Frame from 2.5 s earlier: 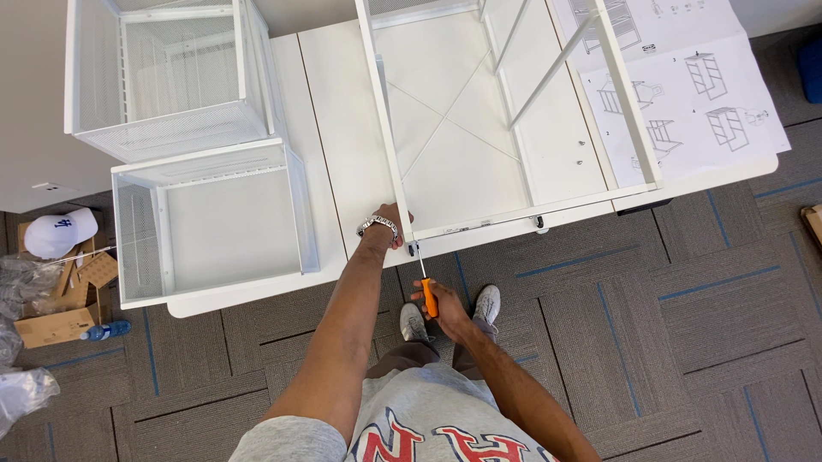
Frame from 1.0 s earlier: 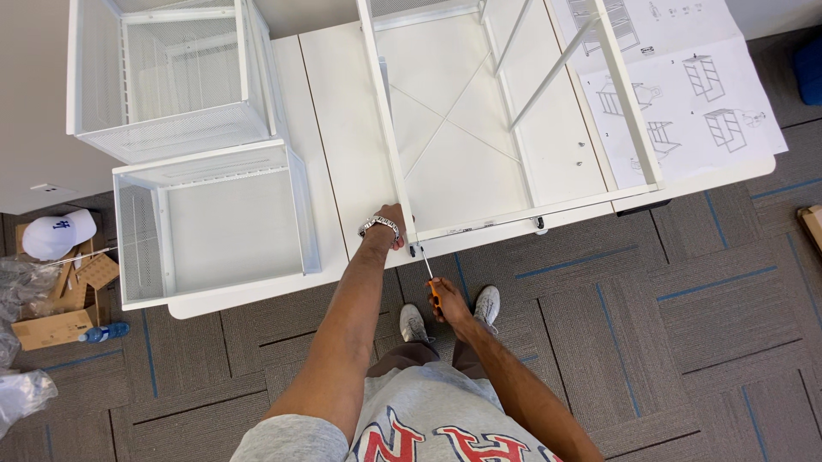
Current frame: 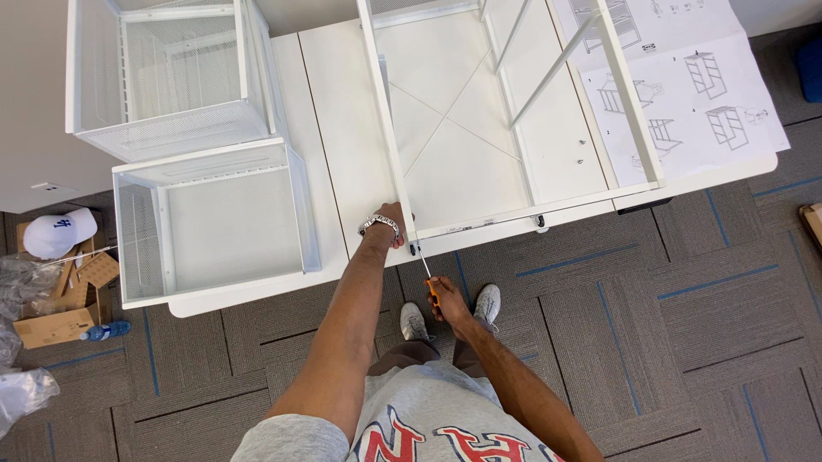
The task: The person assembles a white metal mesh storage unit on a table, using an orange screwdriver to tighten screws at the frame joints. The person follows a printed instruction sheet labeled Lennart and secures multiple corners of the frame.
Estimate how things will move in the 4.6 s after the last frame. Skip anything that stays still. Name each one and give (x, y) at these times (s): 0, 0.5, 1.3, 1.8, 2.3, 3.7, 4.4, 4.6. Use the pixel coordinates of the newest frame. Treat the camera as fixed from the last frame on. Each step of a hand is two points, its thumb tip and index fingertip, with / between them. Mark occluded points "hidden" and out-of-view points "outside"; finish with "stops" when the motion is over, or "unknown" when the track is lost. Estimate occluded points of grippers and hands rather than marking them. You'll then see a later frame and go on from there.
right hand: (435, 276)/(426, 283) (436, 276)/(425, 283) (438, 280)/(424, 284) (438, 280)/(432, 282) (429, 282)/(429, 285) (436, 280)/(447, 280) (439, 278)/(444, 276) (438, 276)/(440, 276)

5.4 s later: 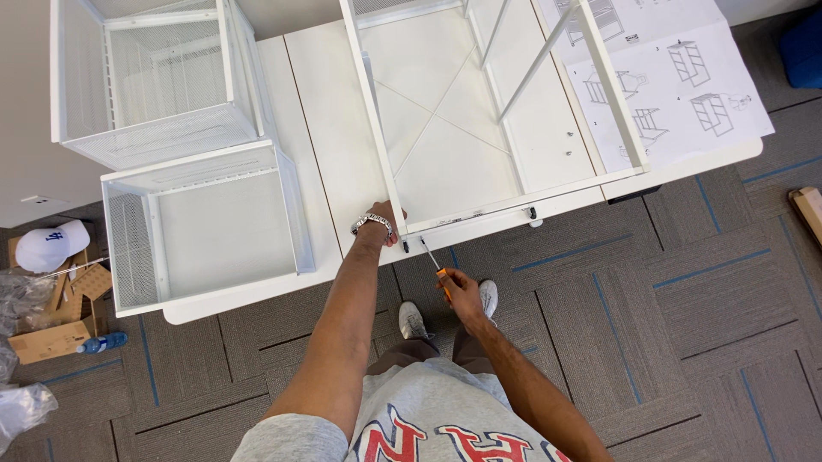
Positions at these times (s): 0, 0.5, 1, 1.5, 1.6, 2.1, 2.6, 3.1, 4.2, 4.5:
orange-handled screwdriver: (441, 272) (460, 262) (548, 212) (586, 153) (583, 151) (591, 156) (592, 188) (564, 245) (535, 255) (536, 253)
small metal screw: (421, 239) (442, 226) (535, 166) (564, 127) (559, 128) (551, 128) stops
left hand: (403, 218)/(402, 235) (401, 221)/(398, 239) (415, 213)/(391, 214) (409, 216)/(397, 228) (407, 218)/(394, 231) (408, 216)/(395, 232) (411, 217)/(394, 233) (396, 233)/(400, 217) (469, 229)/(470, 223) (474, 232)/(474, 224)
right hand: (440, 274)/(439, 273) (458, 260)/(457, 259) (549, 206)/(542, 204) (587, 154)/(584, 155) (585, 152)/(581, 153) (592, 158)/(588, 158) (594, 180)/(582, 190) (570, 237)/(555, 243) (537, 255)/(530, 260) (538, 253)/(529, 257)

